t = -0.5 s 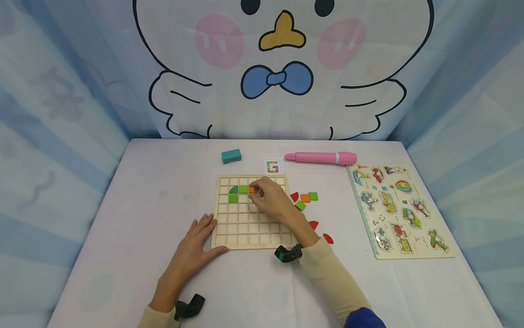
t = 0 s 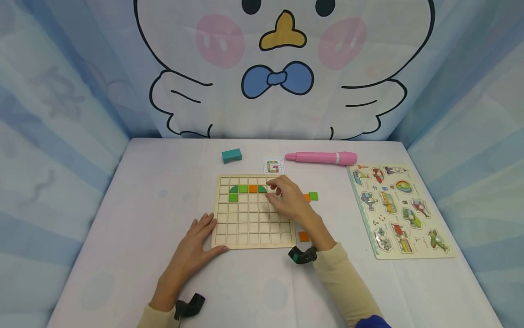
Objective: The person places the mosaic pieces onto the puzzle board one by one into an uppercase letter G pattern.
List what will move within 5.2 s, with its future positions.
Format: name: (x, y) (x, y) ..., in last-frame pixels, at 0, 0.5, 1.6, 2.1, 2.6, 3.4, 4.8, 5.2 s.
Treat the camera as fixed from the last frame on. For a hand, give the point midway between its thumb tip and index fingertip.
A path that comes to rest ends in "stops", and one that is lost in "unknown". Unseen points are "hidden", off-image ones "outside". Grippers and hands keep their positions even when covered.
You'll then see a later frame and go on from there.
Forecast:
orange square tile: (307, 197) hidden (306, 198) (307, 197) (305, 193) (277, 192) (237, 202) (233, 206)
right hand: (268, 189) (286, 190) (307, 196) (307, 197) (304, 194) (279, 192) (239, 201) (237, 204)

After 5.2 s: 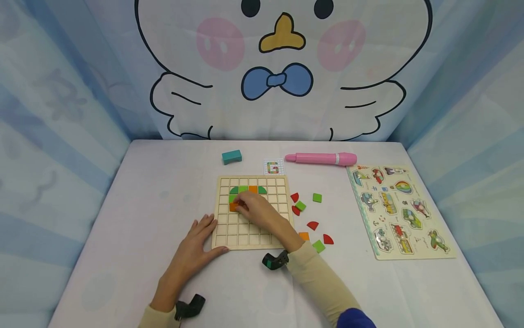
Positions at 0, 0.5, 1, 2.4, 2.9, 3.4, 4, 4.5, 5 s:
right hand: (237, 205) (236, 207) (237, 205) (271, 196) (284, 198) (297, 201) (301, 203) (304, 201) (297, 198)

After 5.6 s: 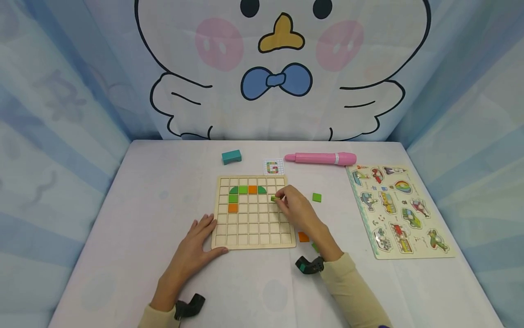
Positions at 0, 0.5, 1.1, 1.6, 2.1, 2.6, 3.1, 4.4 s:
light green square tile: (275, 199) (255, 207) (236, 214) (232, 218) stops
right hand: (277, 198) (257, 205) (240, 211) (235, 215) (234, 217) (240, 212) (254, 204) (291, 196)

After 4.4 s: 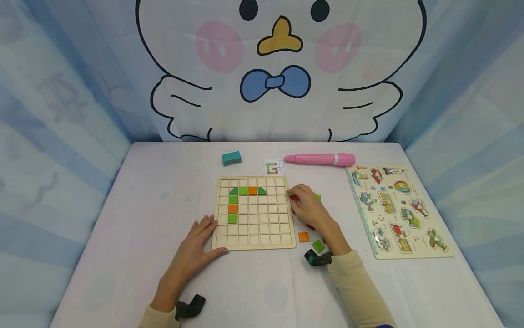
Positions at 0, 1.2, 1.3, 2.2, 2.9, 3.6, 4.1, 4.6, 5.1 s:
red quarter-circle tile: (294, 198) (301, 199) (301, 199) (276, 203) (248, 214) (234, 224) stops
right hand: (290, 197) (297, 202) (298, 201) (276, 204) (249, 215) (235, 225) stops

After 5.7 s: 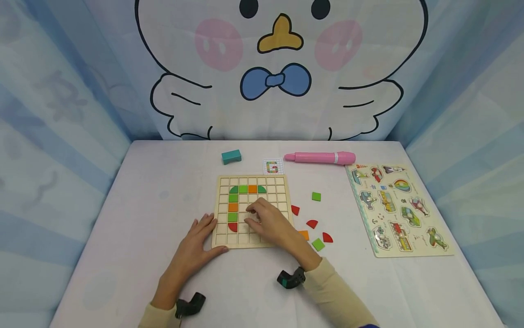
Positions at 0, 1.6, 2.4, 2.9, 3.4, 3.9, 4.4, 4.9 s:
light green square tile: (316, 196) (316, 196) (317, 196) (317, 195) (316, 197) (304, 195) (284, 202) (262, 212)
right hand: (248, 215) (303, 193) (315, 193) (316, 196) (315, 196) (304, 196) (285, 202) (265, 212)

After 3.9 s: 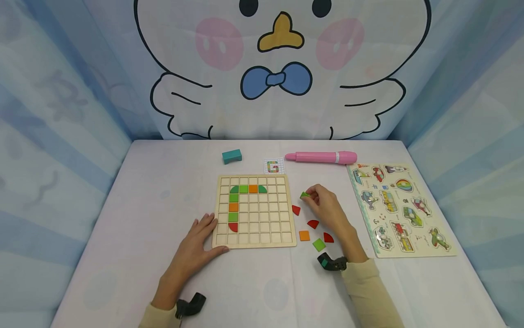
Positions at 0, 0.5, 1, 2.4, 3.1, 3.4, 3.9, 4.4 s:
light green square tile: (305, 195) (284, 202) (262, 213) (243, 228) stops
right hand: (305, 196) (286, 202) (265, 212) (245, 226) (257, 217) (265, 215) (276, 217) (290, 222)

